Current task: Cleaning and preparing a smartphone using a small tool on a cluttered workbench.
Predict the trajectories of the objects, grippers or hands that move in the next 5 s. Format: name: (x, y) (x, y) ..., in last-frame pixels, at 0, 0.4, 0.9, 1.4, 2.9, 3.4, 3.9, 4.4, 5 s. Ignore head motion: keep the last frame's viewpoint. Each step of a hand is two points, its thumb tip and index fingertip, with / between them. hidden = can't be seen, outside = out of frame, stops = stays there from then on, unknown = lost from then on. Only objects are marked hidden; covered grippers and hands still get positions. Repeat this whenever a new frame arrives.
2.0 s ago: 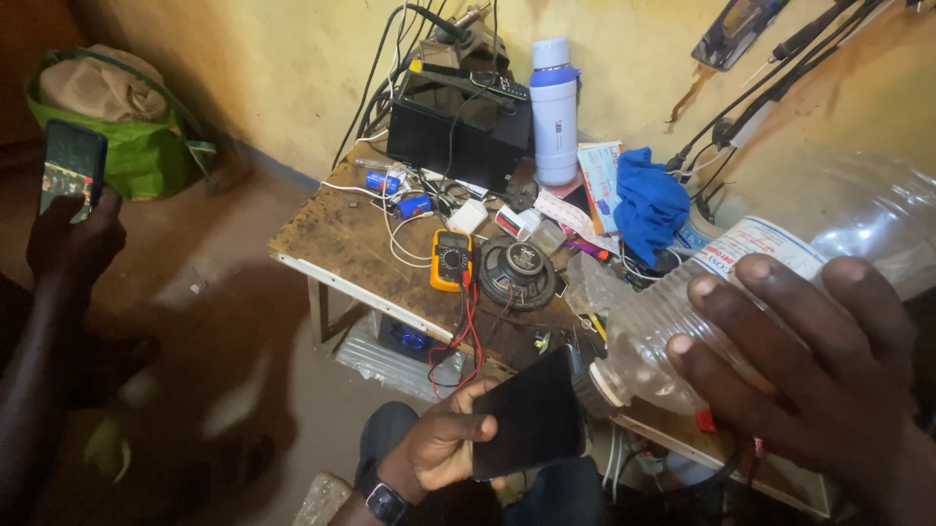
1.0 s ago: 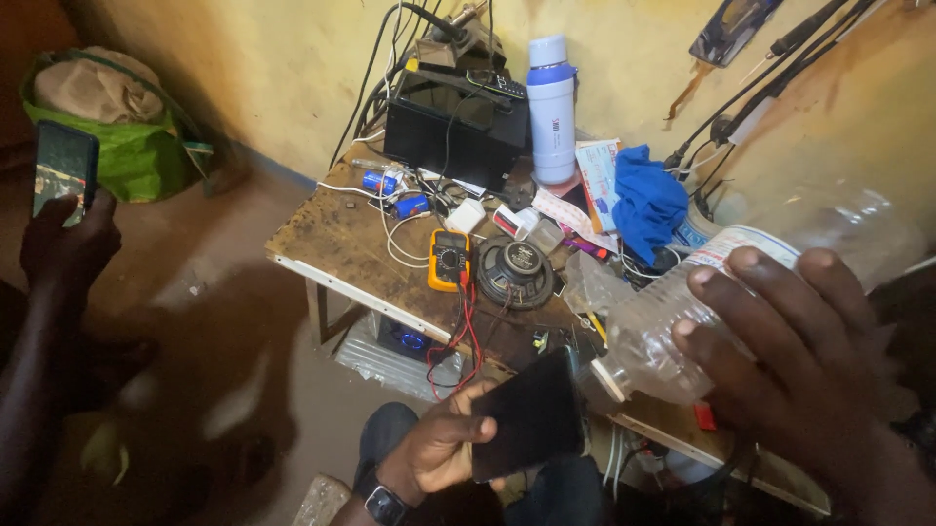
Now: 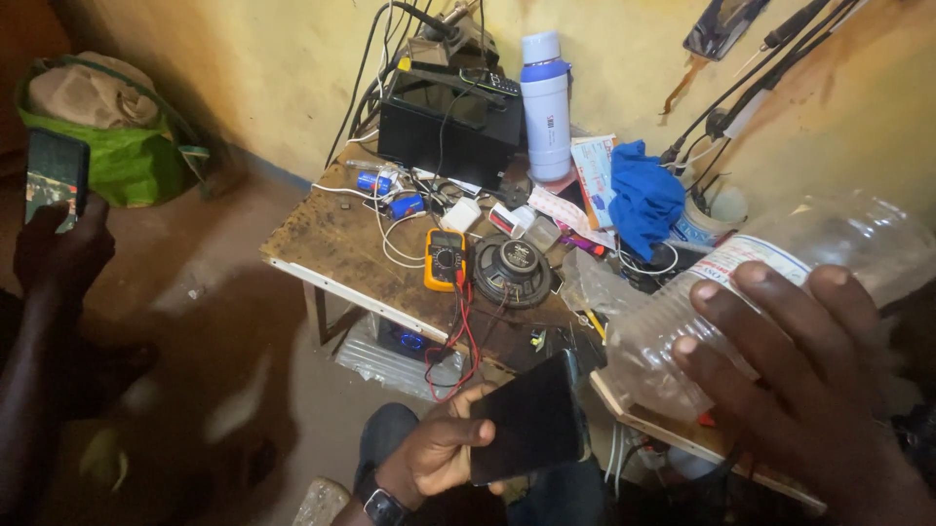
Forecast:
dark smartphone with blue edges: (528, 422) (527, 422) (526, 419) (526, 415) (482, 337) (475, 351) (483, 357) (485, 361) (494, 366)
large clear plastic bottle with label: (760, 300) (766, 304) (769, 305) (779, 317) hidden hidden hidden hidden hidden
yellow toothbrush: (598, 326) (598, 326) (598, 326) (598, 326) (598, 326) (610, 321) (690, 353) (669, 341) (644, 326)
translucent plastic bag: (597, 286) (597, 286) (597, 286) (597, 286) (597, 286) (597, 286) (597, 286) (623, 341) (610, 379)
left hand: (491, 432)/(513, 396) (491, 431)/(509, 397) (490, 430)/(504, 397) (491, 426)/(504, 395) (436, 365)/(440, 353) (447, 368)/(431, 357) (454, 369)/(441, 358) (457, 375)/(444, 360) (462, 381)/(450, 365)
right hand: (703, 361)/(691, 347) (685, 377)/(689, 361) (688, 365)/(689, 361) (680, 381)/(679, 370) (645, 252)/(646, 263) (614, 336)/(605, 313) (677, 375)/(697, 379) (705, 395)/(696, 372) (638, 333)/(641, 345)

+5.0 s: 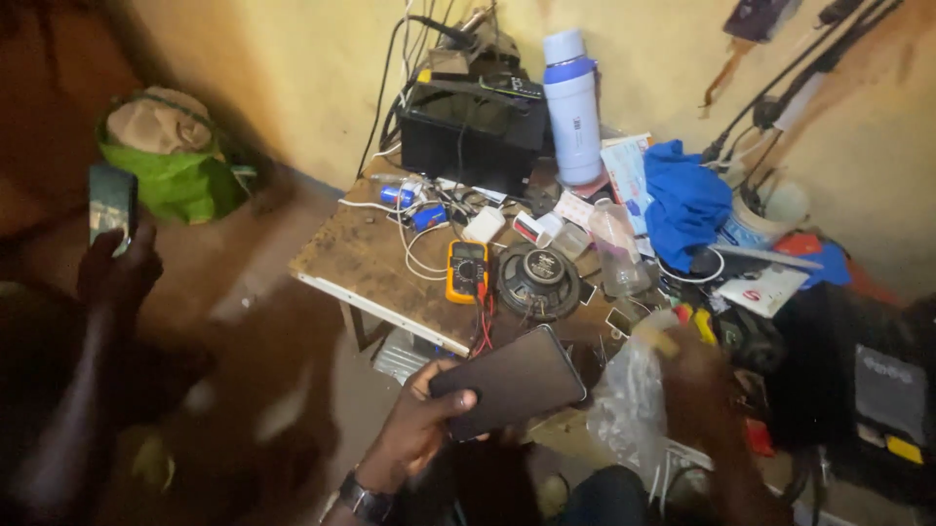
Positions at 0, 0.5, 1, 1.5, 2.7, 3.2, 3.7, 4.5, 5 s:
dark smartphone with blue edges: (507, 383) (504, 394) (510, 412) (516, 422) (523, 434) (545, 460) (530, 449) stops
yellow toothbrush: (670, 345) (705, 294) (619, 427) (615, 421) (688, 445) (636, 492) (590, 485) (573, 473) (558, 485)
translucent plastic bag: (632, 402) (651, 359) (744, 288) stops
left hand: (473, 398)/(463, 380) (468, 406)/(462, 384) (474, 416)/(478, 388) (480, 427)/(482, 400) (490, 436)/(489, 405) (540, 462)/(543, 444) (532, 455)/(540, 431) (505, 438)/(531, 421) (500, 459)/(531, 421)
right hand: (670, 350)/(674, 363) (716, 299)/(722, 305) (646, 443)/(633, 417) (642, 439)/(631, 423) (652, 454)/(653, 414) (567, 482)/(572, 458) (600, 500)/(596, 501) (591, 483)/(585, 500) (587, 502)/(573, 483)

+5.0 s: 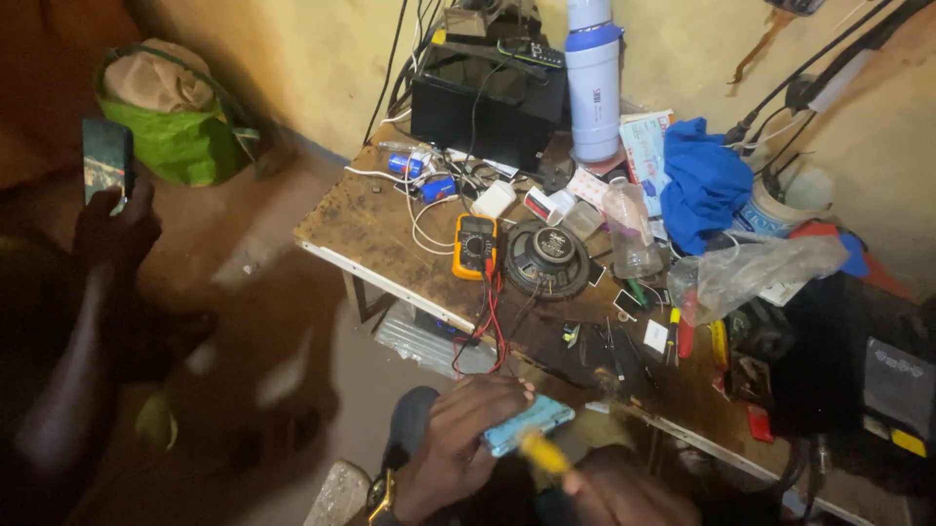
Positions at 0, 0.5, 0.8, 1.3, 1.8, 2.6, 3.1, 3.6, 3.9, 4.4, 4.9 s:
dark smartphone with blue edges: (528, 425) (543, 436) (535, 418) (468, 397) (455, 394) (453, 386) (495, 394) (562, 429) (559, 416) (557, 413) (551, 412)
yellow toothbrush: (556, 462) (588, 427) (643, 422) (545, 467) (524, 488) (487, 465) (657, 349) stops
translucent plastic bag: (760, 272) (760, 272) (760, 272) (760, 272) (760, 272) (760, 272) (760, 272) (808, 199) (812, 190) (817, 237) (817, 237)
left hand: (499, 439)/(531, 400) (543, 463)/(548, 447) (441, 377)/(520, 373) (380, 382)/(494, 351) (384, 346)/(464, 334) (389, 348)/(458, 338) (438, 343)/(516, 340) (529, 399)/(593, 448) (528, 386)/(590, 430) (524, 379)/(589, 422) (518, 371)/(585, 426)
right hand: (585, 480)/(572, 460) (561, 455)/(552, 410) (613, 399)/(622, 387) (526, 467)/(533, 424) (529, 496)/(512, 493) (499, 475)/(520, 466) (655, 324)/(670, 332) (872, 226)/(867, 209) (770, 230)/(799, 203) (729, 285)/(738, 291) (761, 294)/(762, 275)

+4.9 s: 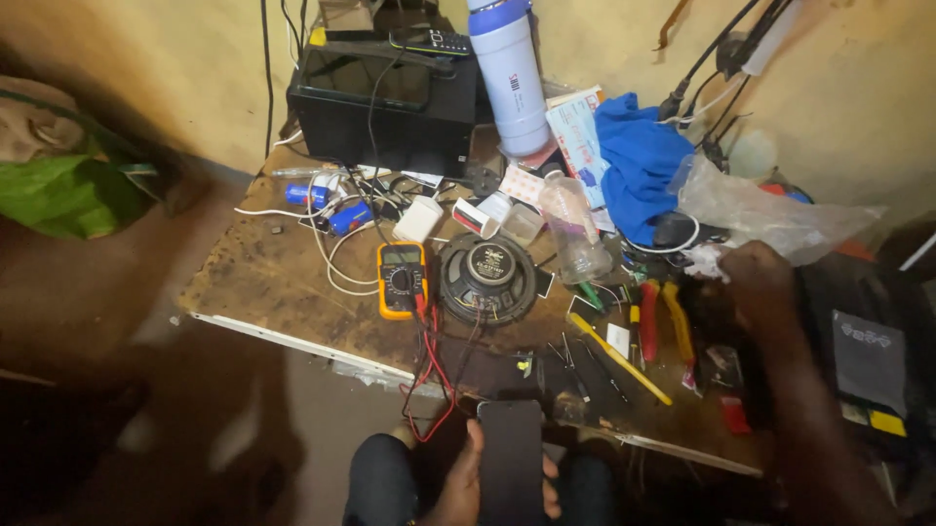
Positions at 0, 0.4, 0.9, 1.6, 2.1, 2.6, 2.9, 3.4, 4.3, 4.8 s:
dark smartphone with blue edges: (512, 465) (496, 490) (482, 500) (472, 500) (470, 491) (465, 489) (464, 481) (461, 491) (457, 476) (463, 483)
crumpled white tissue: (705, 262) (590, 439) (479, 496) (481, 464) (469, 520) (480, 484) (466, 504) (478, 490) (527, 504) (461, 464)
left hand: (469, 422)/(552, 474) (444, 430)/(538, 485) (443, 521)/(467, 446) (434, 427)/(483, 438) (430, 441)/(459, 412) (424, 423)/(476, 417) (424, 416)/(480, 419) (421, 510)/(442, 423) (403, 420)/(502, 442) outside/(429, 420)
right hand: (720, 280)/(718, 261) (590, 447)/(592, 435) (495, 503)/(477, 499) (494, 471)/(493, 469) (459, 518)/(464, 521) (471, 486)/(475, 487) (463, 497)/(471, 475) (465, 492)/(470, 470) (539, 495)/(534, 497) (456, 470)/(462, 455)

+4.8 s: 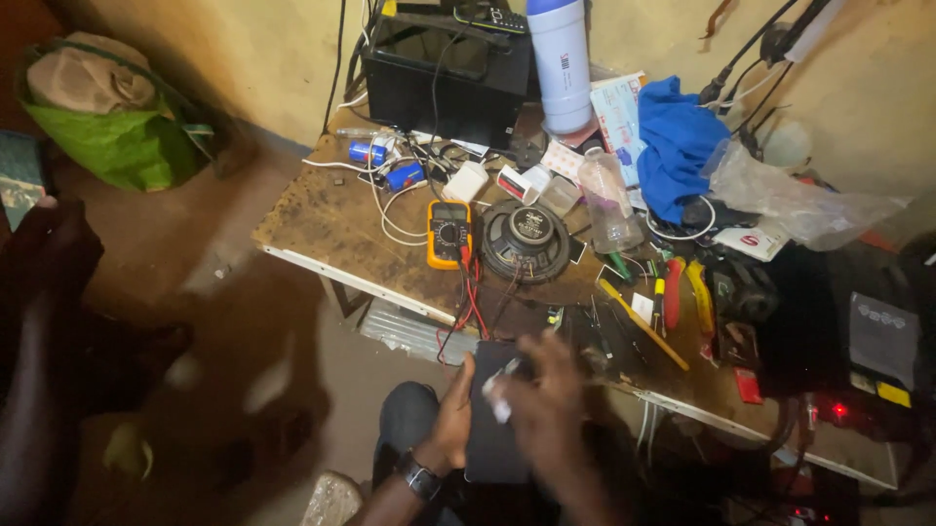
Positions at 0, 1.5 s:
crumpled white tissue: (499, 392) (493, 450)
left hand: (459, 470)/(468, 359) (462, 353)/(503, 354)
right hand: (494, 397)/(501, 383) (486, 435)/(502, 441)

